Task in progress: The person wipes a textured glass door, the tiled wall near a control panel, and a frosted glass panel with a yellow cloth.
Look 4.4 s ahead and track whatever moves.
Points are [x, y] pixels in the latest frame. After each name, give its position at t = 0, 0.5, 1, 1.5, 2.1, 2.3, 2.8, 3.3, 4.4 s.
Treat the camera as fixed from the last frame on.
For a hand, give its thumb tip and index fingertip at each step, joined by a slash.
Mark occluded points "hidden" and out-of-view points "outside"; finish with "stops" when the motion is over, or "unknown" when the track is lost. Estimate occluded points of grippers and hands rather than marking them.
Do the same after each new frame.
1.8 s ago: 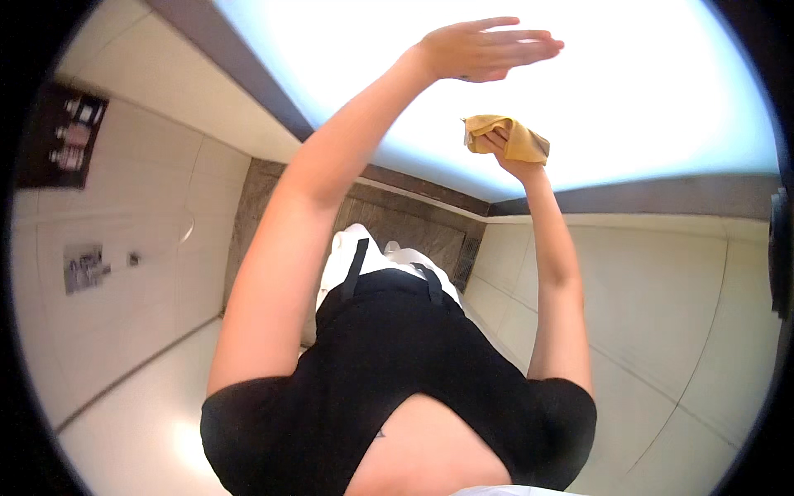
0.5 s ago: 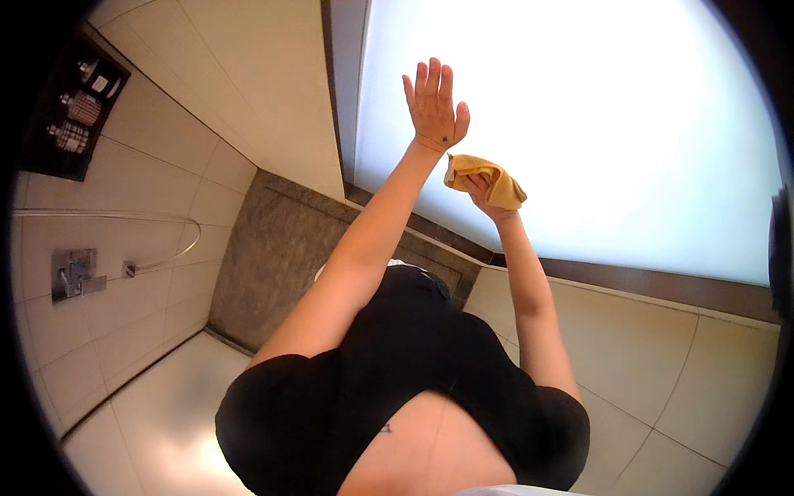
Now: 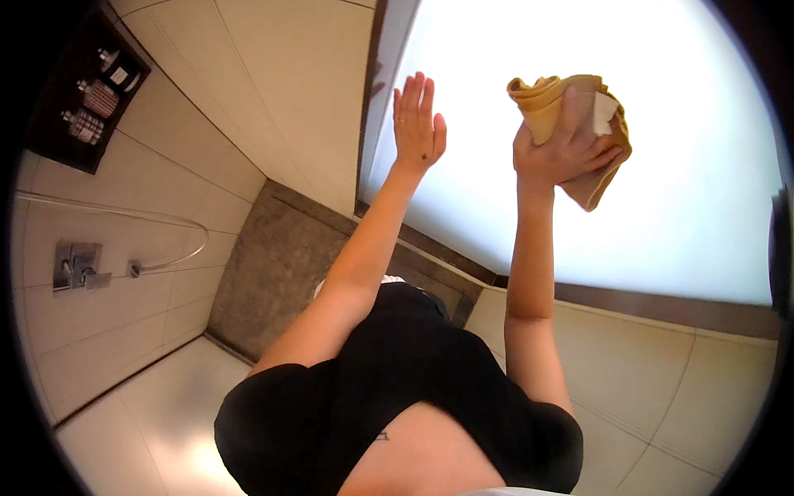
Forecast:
yellow cloth: [573, 130] [510, 127] [488, 132] [590, 133] [577, 150] [554, 145] [598, 139] [615, 149] [649, 197]
left hand: [438, 113]/[430, 80] [431, 119]/[438, 84] [437, 97]/[447, 56] [485, 101]/[495, 52] [528, 98]/outside [530, 63]/outside [507, 51]/outside [534, 57]/outside [542, 63]/outside
right hand: [532, 111]/[559, 87] [478, 121]/[484, 95] [470, 138]/[459, 113] [570, 114]/[591, 94] [534, 133]/[565, 113] [514, 130]/[527, 108] [579, 134]/[581, 105] [580, 116]/[604, 103] [669, 192]/[663, 201]

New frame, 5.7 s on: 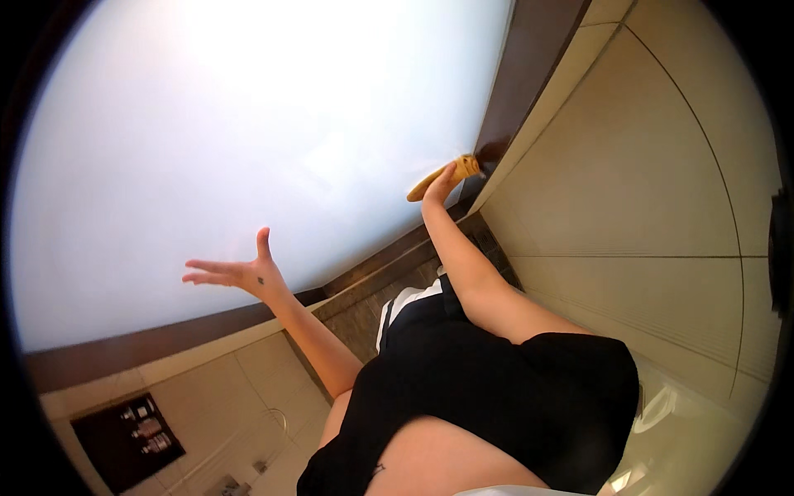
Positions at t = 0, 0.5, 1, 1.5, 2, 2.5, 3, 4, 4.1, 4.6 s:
yellow cloth: [447, 175] [428, 148] [385, 104] [384, 184] [401, 189] [341, 101] [364, 186] [283, 155] [288, 153] [334, 195]
left hand: [272, 225]/[187, 262] [306, 197]/[216, 243] [306, 200]/[221, 249] [304, 209]/[222, 256] [315, 181]/[231, 221] [274, 217]/[231, 242] [294, 213]/[236, 257] [264, 238]/[241, 236] [257, 241]/[233, 243] [257, 238]/[227, 248]
right hand: [456, 161]/[468, 163] [439, 132]/[443, 134] [334, 128]/[329, 102] [361, 198]/[355, 196] [393, 199]/[382, 187] [316, 124]/[293, 95] [356, 197]/[334, 201] [289, 163]/[248, 177] [286, 166]/[248, 172] [328, 202]/[302, 209]

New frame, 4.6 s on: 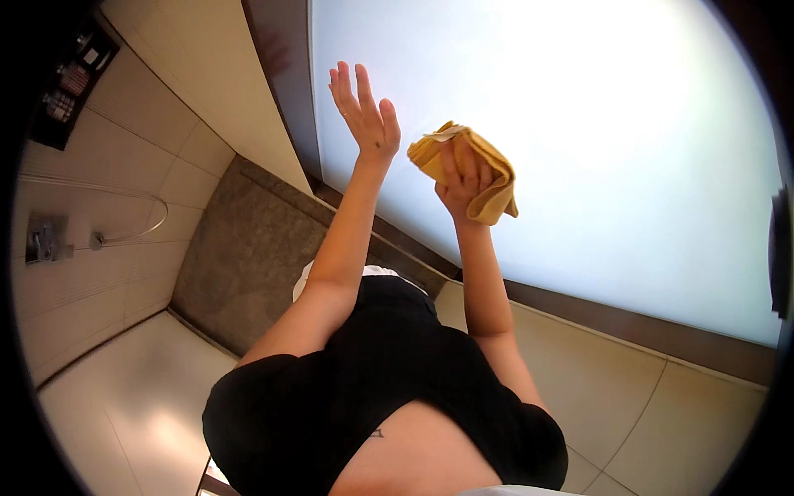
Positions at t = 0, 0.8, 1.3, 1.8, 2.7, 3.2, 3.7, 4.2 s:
yellow cloth: [469, 170] [464, 171] [502, 143] [436, 146] [585, 200] [515, 212] [460, 220] [502, 232]
left hand: [387, 99]/[361, 65] [422, 110]/[427, 79] [421, 145]/[390, 99] [422, 145]/[397, 100] [430, 134]/[403, 81] unknown
right hand: [452, 163]/[441, 140] [451, 172]/[436, 151] [478, 132]/[479, 109] [412, 140]/[406, 117] [573, 199]/[573, 180] [477, 195]/[477, 184] [437, 216]/[435, 205] [483, 234]/[482, 218]

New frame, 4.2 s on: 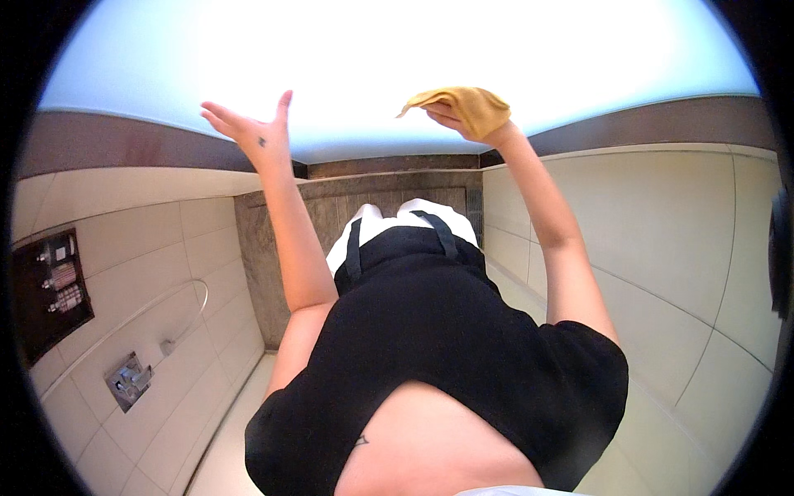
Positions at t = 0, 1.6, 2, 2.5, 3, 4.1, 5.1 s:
yellow cloth: [462, 109] [560, 75] [568, 99] [537, 109] [603, 99] [569, 149] [655, 95]
left hand: [304, 92]/[202, 105] [437, 86]/[354, 97] [425, 78]/[346, 100] [435, 66]/[355, 93] [443, 70]/[360, 90] [603, 114]/[621, 89] [527, 20]/outside
right hand: [442, 124]/[427, 109] [519, 75]/[516, 69] [535, 84]/[561, 82] [520, 104]/[540, 97] [597, 107]/[604, 80] [534, 108]/[538, 90] [625, 65]/[639, 51]

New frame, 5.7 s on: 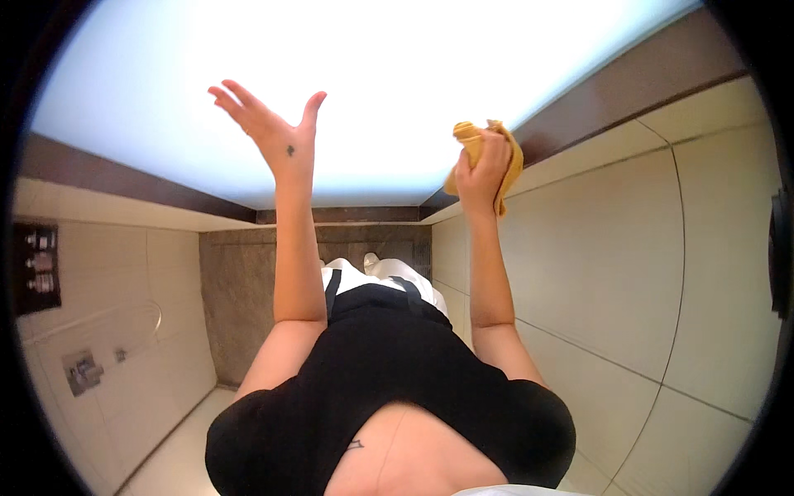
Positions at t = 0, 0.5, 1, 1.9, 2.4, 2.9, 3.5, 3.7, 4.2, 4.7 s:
yellow cloth: [486, 161] [556, 33] [441, 124] [536, 68] [505, 94] [374, 145] [345, 8] [270, 50] [260, 72] [270, 94]
left hand: [332, 95]/[226, 82] [341, 99]/[232, 80] [347, 102]/[240, 82] [305, 105]/[239, 91] [325, 98]/[222, 90] [313, 110]/[233, 89] [180, 170]/[155, 169] [180, 166]/[155, 161] [215, 163]/[176, 154] [156, 226]/[123, 223]
right hand: [468, 146]/[481, 129] [527, 2]/outside [402, 120]/[405, 110] [532, 50]/[567, 55] [476, 76]/[500, 64] [351, 146]/[339, 137] [321, 1]/outside [258, 45]/[218, 43] [242, 76]/[218, 71] [252, 107]/[232, 106]

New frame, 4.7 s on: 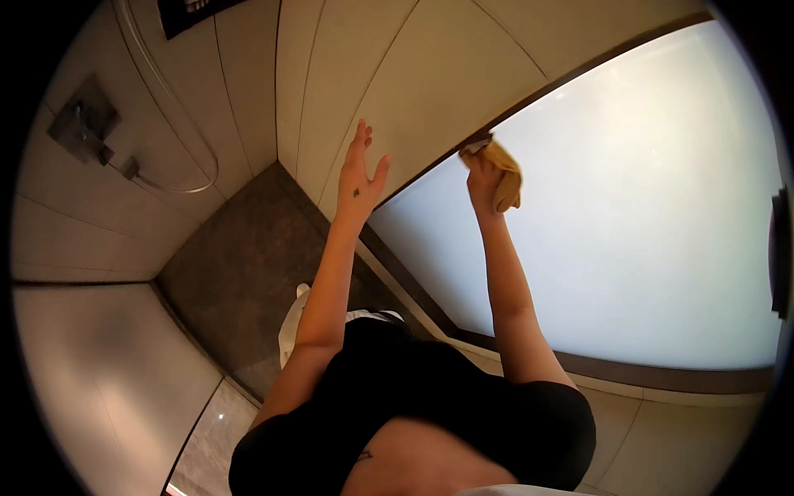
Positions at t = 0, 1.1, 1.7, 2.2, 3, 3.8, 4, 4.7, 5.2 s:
yellow cloth: [495, 171] [511, 54] [373, 139] [382, 129] [383, 40] outside outside [329, 53] outside
left hand: [389, 157]/[363, 121] [336, 111]/[333, 87] [359, 28]/outside [374, 35]/outside [336, 32]/outside [320, 29]/[321, 0] [312, 28]/[314, 0] [275, 36]/[274, 16] [285, 38]/[284, 40]
right hand: [477, 163]/[472, 152] [485, 51]/[472, 11] [350, 128]/[355, 113] [361, 122]/[360, 114] [372, 40]/[362, 13] outside outside [310, 54]/[306, 43] outside

